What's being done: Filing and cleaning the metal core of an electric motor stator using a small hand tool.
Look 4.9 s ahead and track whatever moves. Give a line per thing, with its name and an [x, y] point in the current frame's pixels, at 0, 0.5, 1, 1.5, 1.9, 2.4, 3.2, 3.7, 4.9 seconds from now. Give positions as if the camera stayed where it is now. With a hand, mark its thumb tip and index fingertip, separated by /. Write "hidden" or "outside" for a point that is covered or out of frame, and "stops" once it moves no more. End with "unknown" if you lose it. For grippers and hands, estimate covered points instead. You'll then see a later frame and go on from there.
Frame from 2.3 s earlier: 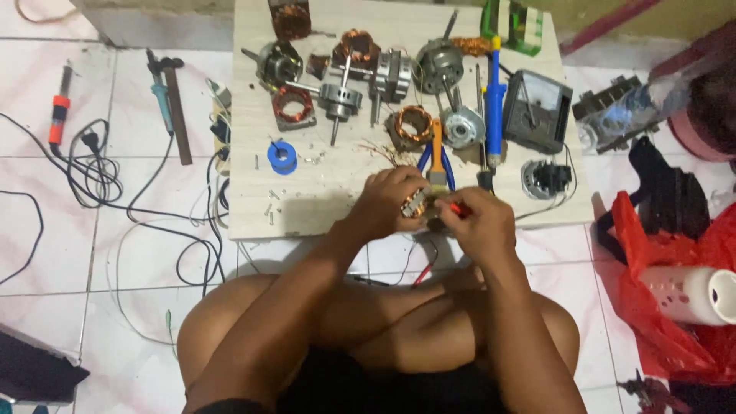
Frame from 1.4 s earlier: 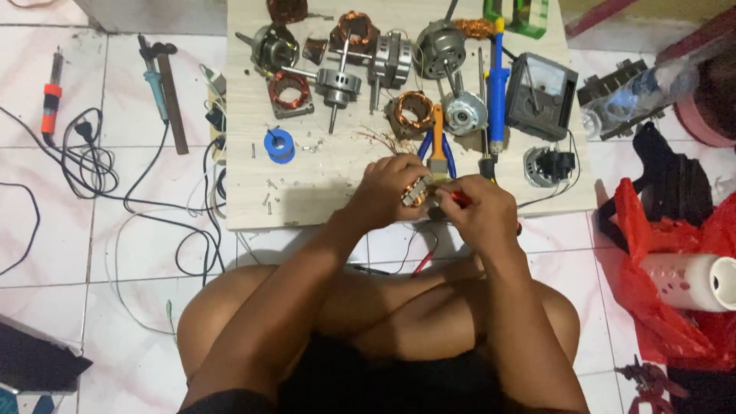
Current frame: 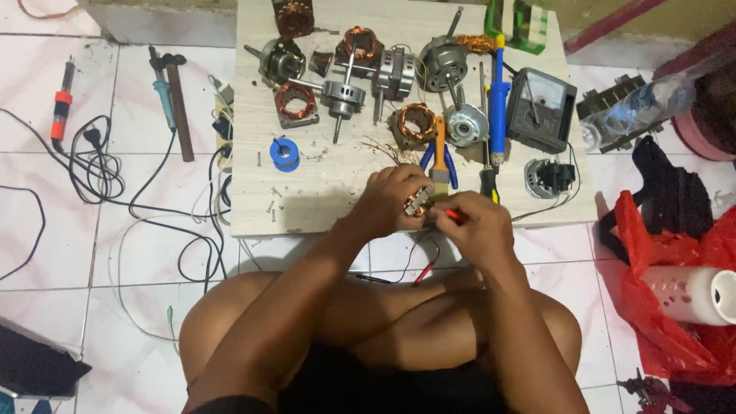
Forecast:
right hand: [432, 213]/[440, 209] [442, 208]/[449, 204] [433, 215]/[440, 215] [441, 206]/[449, 204] [434, 212]/[440, 210] [443, 204]/[453, 201] [430, 215]/[442, 213] [442, 203]/[452, 202] [434, 207]/[444, 205]

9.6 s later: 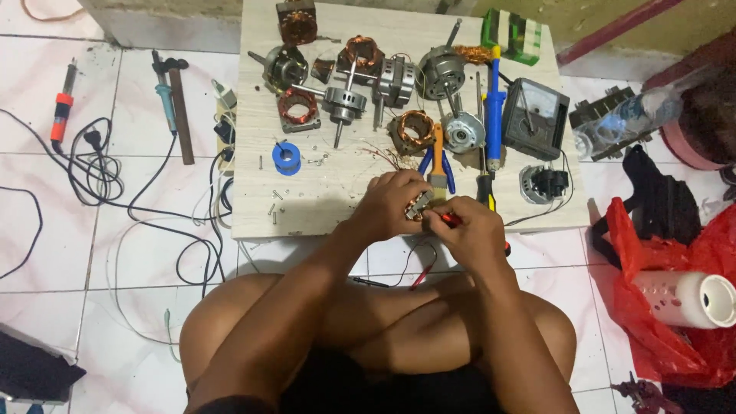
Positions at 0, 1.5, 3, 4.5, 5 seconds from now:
right hand: [428, 215]/[439, 214] [427, 214]/[439, 214] [434, 209]/[446, 209] [440, 204]/[451, 205] [428, 213]/[440, 212]

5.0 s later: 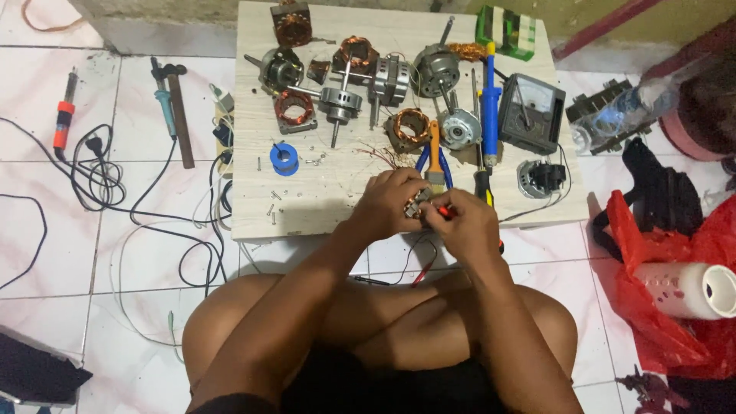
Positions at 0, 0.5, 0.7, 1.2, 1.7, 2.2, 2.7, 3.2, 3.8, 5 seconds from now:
red-handled scraping knife: [445, 210] [444, 216] [454, 204] [443, 216] [453, 200] [448, 205] [452, 213] [450, 208] [495, 191] [478, 177]
orange-handled paintbrush: [435, 160] [435, 160] [435, 160] [435, 160] [435, 160] [435, 160] [435, 160] [435, 160] [435, 160] [451, 192]
right hand: [424, 208]/[436, 206] [424, 211]/[435, 211] [435, 202]/[447, 201] [421, 210]/[435, 211] [436, 198]/[448, 200] [431, 201]/[440, 201] [430, 210]/[442, 209] [430, 203]/[441, 202] [470, 186]/[485, 186] [438, 202]/[450, 208]

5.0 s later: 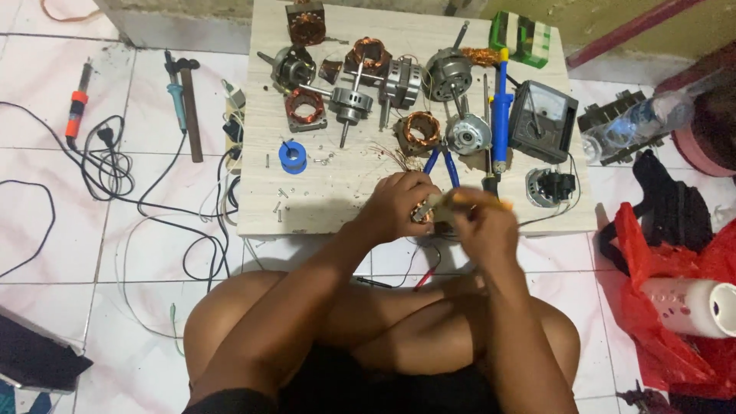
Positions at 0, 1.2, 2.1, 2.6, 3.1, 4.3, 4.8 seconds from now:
red-handled scraping knife: [491, 186] [501, 202] [465, 222] [467, 223] [481, 213] [467, 217] [480, 216]
orange-handled paintbrush: [462, 200] [494, 177] stops
left hand: [431, 227]/[439, 190] [437, 236]/[446, 185] [421, 224]/[425, 206] [424, 220]/[424, 204] [427, 215]/[425, 206] [433, 212]/[430, 205] [431, 209]/[427, 202]
right hand: [449, 209]/[461, 216] [480, 202]/[500, 190] [432, 226]/[449, 199] [433, 225]/[449, 202] [471, 214]/[477, 203] [453, 211]/[457, 207] [464, 212]/[469, 209]

